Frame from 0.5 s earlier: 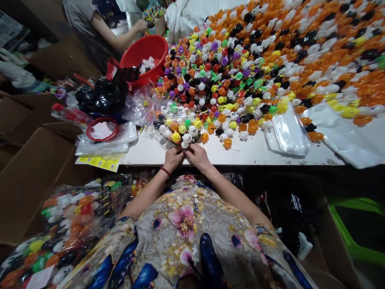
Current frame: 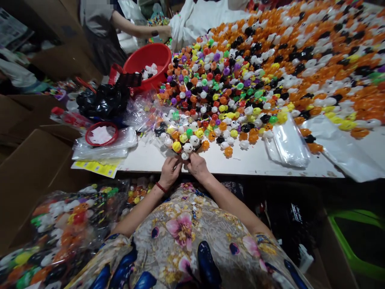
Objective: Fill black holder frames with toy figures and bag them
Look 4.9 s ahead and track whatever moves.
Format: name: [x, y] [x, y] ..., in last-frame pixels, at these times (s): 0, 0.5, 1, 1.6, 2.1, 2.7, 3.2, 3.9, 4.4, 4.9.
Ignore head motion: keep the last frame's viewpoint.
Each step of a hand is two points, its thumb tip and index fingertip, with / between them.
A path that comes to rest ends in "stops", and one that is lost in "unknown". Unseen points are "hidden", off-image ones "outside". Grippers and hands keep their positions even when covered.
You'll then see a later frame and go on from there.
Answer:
white toy figure: [185, 156] [185, 158] [186, 158] [188, 157] [188, 158] [187, 159] [188, 158] [224, 165] [240, 165] [235, 167]
left hand: [179, 163]/[181, 160] [183, 161]/[186, 161] [183, 160]/[186, 160] [184, 160]/[186, 161] [184, 161]/[186, 160] [184, 162]/[185, 160] [185, 161]/[186, 160] [185, 165]/[188, 160] [232, 153]/[232, 149] [230, 154]/[226, 154]
right hand: [184, 159]/[184, 158] [186, 160]/[184, 160] [188, 160]/[185, 160] [186, 159]/[185, 158] [187, 160]/[185, 159] [185, 161]/[185, 159] [187, 161]/[185, 159] [219, 167]/[216, 165] [241, 169]/[240, 164] [236, 173]/[236, 166]

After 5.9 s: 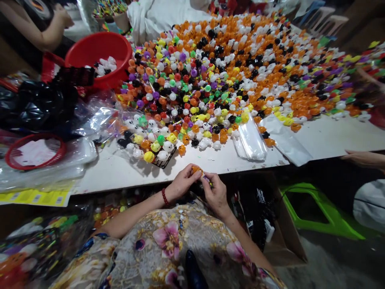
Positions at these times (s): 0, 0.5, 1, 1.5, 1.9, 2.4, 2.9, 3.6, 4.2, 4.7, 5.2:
white toy figure: [203, 174] [194, 170] hidden hidden hidden hidden hidden hidden hidden hidden hidden
orange pumpkin toy figure: [196, 169] [187, 167] [177, 168] [167, 163] [164, 161] [164, 162] [165, 162] [165, 162] [157, 165] [149, 168] [152, 168]
left hand: [203, 171]/[200, 173] [189, 171]/[188, 162] [155, 176]/[156, 172] [161, 169]/[164, 166] [161, 170]/[164, 167] [161, 169]/[163, 167] [161, 169]/[163, 166] [160, 169]/[162, 167] [160, 167]/[161, 165] [150, 172]/[152, 169] [138, 163]/[139, 163]
right hand: [202, 177]/[201, 175] [194, 176]/[190, 170] [170, 170]/[168, 171] [165, 166]/[164, 168] [163, 165]/[162, 165] [165, 166]/[162, 166] [163, 165]/[163, 166] [163, 166]/[161, 166] [166, 171]/[156, 166] [165, 173]/[160, 176] [166, 138]/[161, 137]

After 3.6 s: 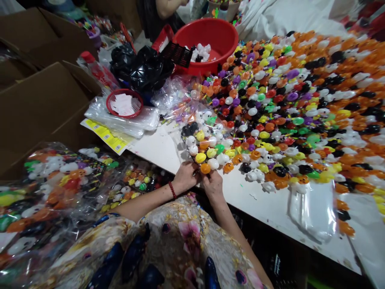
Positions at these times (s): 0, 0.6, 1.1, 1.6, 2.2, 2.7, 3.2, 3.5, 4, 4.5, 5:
black holder frame filled with toy figures: [203, 145] [203, 146] [201, 147] [203, 147] [191, 156] [194, 164] [196, 165] [198, 159] [198, 158] [198, 158] [200, 167]
clear plastic bag: [197, 132] [200, 129] [197, 130] [198, 129] [192, 138] [198, 146] [200, 150] [201, 147] [200, 146] [201, 146] [202, 159]
orange pumpkin toy figure: [206, 169] [199, 168] [192, 167] [193, 168] [175, 179] [173, 186] [175, 187] [178, 184] [178, 184] [180, 184] [179, 191]
left hand: [198, 172]/[201, 171] [201, 172]/[201, 170] [190, 170]/[192, 168] [184, 155]/[184, 156] [172, 164]/[176, 161] [170, 178]/[169, 186] unknown
right hand: [203, 172]/[200, 170] [203, 177]/[198, 168] [205, 183]/[198, 181] [222, 149]/[217, 145] [210, 166]/[207, 168] [219, 185]/[215, 190] [219, 196]/[217, 202] [224, 187]/[220, 190] [226, 187]/[222, 191] [226, 191]/[221, 195] [227, 207]/[231, 215]

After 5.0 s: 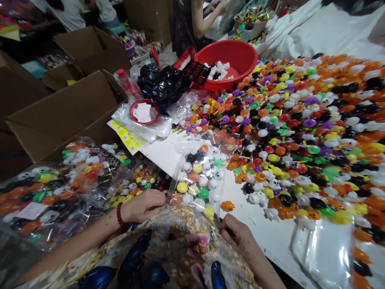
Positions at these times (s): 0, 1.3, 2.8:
black holder frame filled with toy figures: [198, 181] [224, 147] [198, 164]
clear plastic bag: [200, 174] [224, 132] [199, 156]
orange pumpkin toy figure: [176, 199] [197, 129] [179, 149]
left hand: [165, 207]/[156, 214] [200, 46]/[190, 73] [149, 118]/[150, 114]

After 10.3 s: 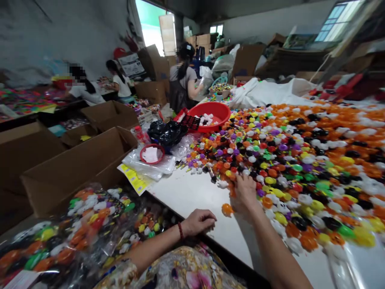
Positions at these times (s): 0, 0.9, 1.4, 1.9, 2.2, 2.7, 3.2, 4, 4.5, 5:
empty black holder frame: [191, 123] hidden hidden [204, 197] [202, 198] [202, 198] [202, 196] [204, 206] [209, 206] [212, 204]
small orange toy figure: hidden [231, 247] [294, 262] [303, 252] [309, 244] hidden hidden hidden hidden hidden
black toy figure: hidden hidden hidden hidden [284, 232] [224, 184] [209, 195] [218, 197] [220, 193] [197, 196]
right hand: [239, 182]/[235, 179] [232, 242]/[231, 247] [278, 244]/[280, 240] unknown

